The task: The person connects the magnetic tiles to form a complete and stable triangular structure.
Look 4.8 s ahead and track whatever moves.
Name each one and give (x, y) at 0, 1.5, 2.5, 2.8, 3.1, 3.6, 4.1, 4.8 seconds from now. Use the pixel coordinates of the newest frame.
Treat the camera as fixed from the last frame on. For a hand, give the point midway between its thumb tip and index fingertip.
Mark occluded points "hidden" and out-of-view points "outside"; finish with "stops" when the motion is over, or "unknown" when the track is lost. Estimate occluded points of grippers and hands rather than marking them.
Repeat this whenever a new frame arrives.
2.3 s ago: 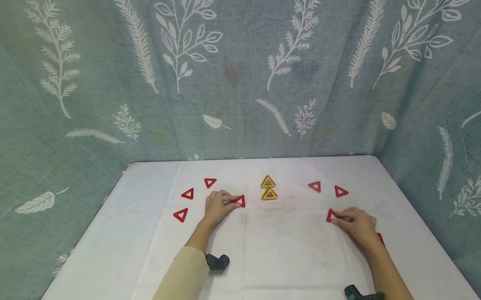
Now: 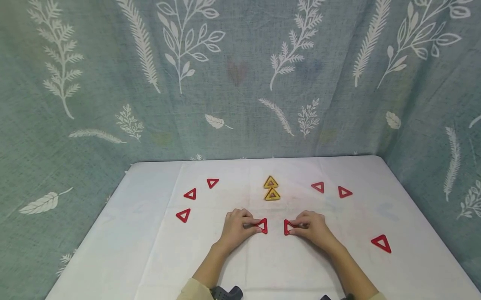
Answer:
red triangular magnetic tile: (289, 227) (280, 231) stops
red triangular magnetic tile: (382, 243) (382, 243) (382, 243) (382, 243) (382, 243) (382, 243) (381, 241) (368, 236)
left hand: (252, 225) (262, 230) stops
right hand: (280, 226) (271, 230) (303, 229) (323, 227) (346, 227) (374, 231) (371, 240) (360, 237)

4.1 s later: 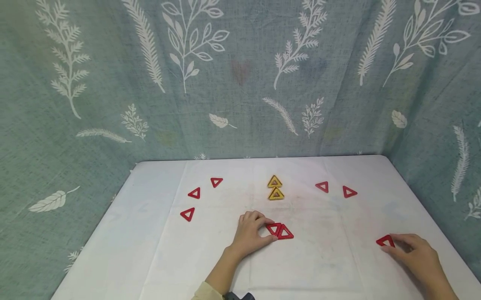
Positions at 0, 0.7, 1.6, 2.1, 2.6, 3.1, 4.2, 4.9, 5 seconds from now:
red triangular magnetic tile: (386, 242) (373, 237) (347, 232) (334, 232) (318, 232) (306, 232) (293, 230) stops
right hand: (376, 240) (365, 237) (337, 231) (324, 229) (309, 230) (295, 230) (285, 228) (322, 209) (326, 206)

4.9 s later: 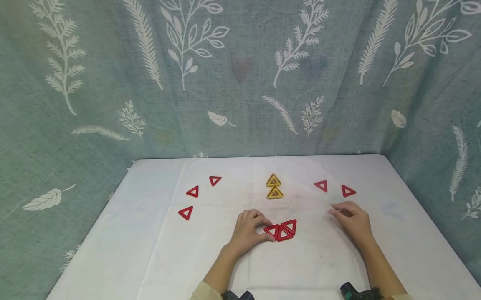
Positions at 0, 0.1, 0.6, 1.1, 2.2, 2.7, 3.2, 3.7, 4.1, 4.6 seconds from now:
red triangular magnetic tile: (290, 227) (290, 227) (290, 226) (288, 224) (287, 223) (284, 222) (281, 220) stops
red triangular magnetic tile: (347, 191) (347, 191) (347, 191) (347, 190) (339, 204) (337, 213) (329, 218) (313, 226) (300, 229) (293, 232)
right hand: (321, 208) (325, 206) (337, 193) (336, 190) (328, 204) (325, 213) (320, 218) (304, 227) (291, 231) (284, 235)

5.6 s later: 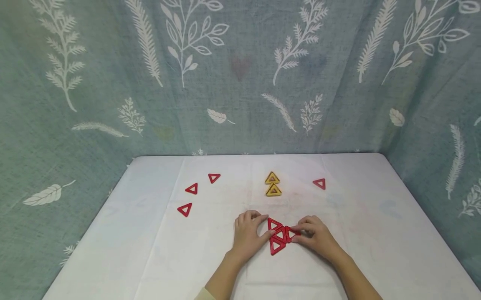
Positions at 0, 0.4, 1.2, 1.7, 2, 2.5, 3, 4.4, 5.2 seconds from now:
red triangular magnetic tile: (277, 245) (278, 246) (275, 246) (275, 246) (274, 246) (271, 244) (270, 237) (276, 233) (276, 228)
red triangular magnetic tile: (291, 234) (291, 234) (289, 234) (286, 234) (283, 234) (283, 238) (284, 237) (281, 237) (279, 230)
left hand: (262, 223) (261, 224) (262, 227) (265, 230) (267, 232) (267, 229) (261, 234) (267, 233) (264, 231)

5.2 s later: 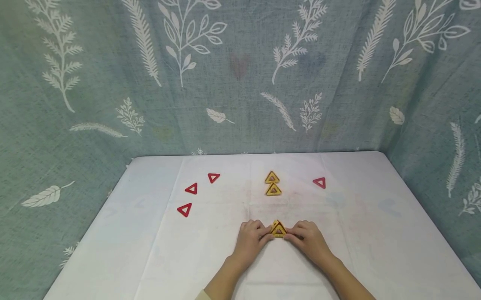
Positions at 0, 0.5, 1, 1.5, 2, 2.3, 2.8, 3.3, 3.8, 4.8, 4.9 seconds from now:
red triangular magnetic tile: (276, 227) (274, 223) (272, 214) (273, 203) stops
red triangular magnetic tile: (278, 232) (276, 228) (274, 219) (275, 207) stops
red triangular magnetic tile: (280, 227) (278, 222) (276, 214) (276, 202) stops
red triangular magnetic tile: (279, 230) (276, 226) (274, 217) (275, 205) stops
left hand: (264, 231) (262, 226) (261, 217) (261, 206) (261, 205) (255, 206) (235, 207) (210, 213) (181, 210) (180, 214) (181, 215)
right hand: (276, 234) (273, 229) (271, 219) (271, 207) (272, 205) (281, 203) (300, 191) (312, 182) (312, 180) (310, 189) (310, 191)

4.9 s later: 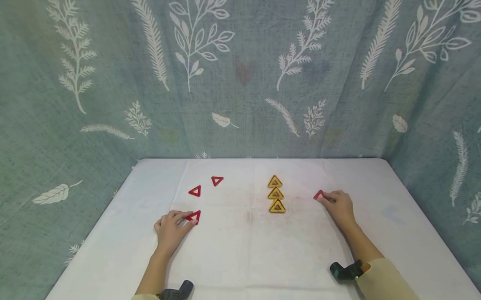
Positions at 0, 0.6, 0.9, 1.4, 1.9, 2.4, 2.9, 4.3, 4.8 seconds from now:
red triangular magnetic tile: (319, 196) (317, 205) (314, 212) (309, 221) (302, 231) (294, 238) (287, 242) (282, 243) (283, 243)
red triangular magnetic tile: (195, 217) (200, 225) (204, 229) (212, 233) (222, 240) (236, 240) (250, 240) (271, 243) (271, 243)
left hand: (185, 217) (190, 226) (194, 229) (203, 234) (213, 243) (228, 243) (242, 241) (260, 241) (244, 234)
right hand: (312, 195) (310, 205) (307, 211) (301, 222) (295, 230) (286, 237) (280, 240) (273, 242) (274, 243)

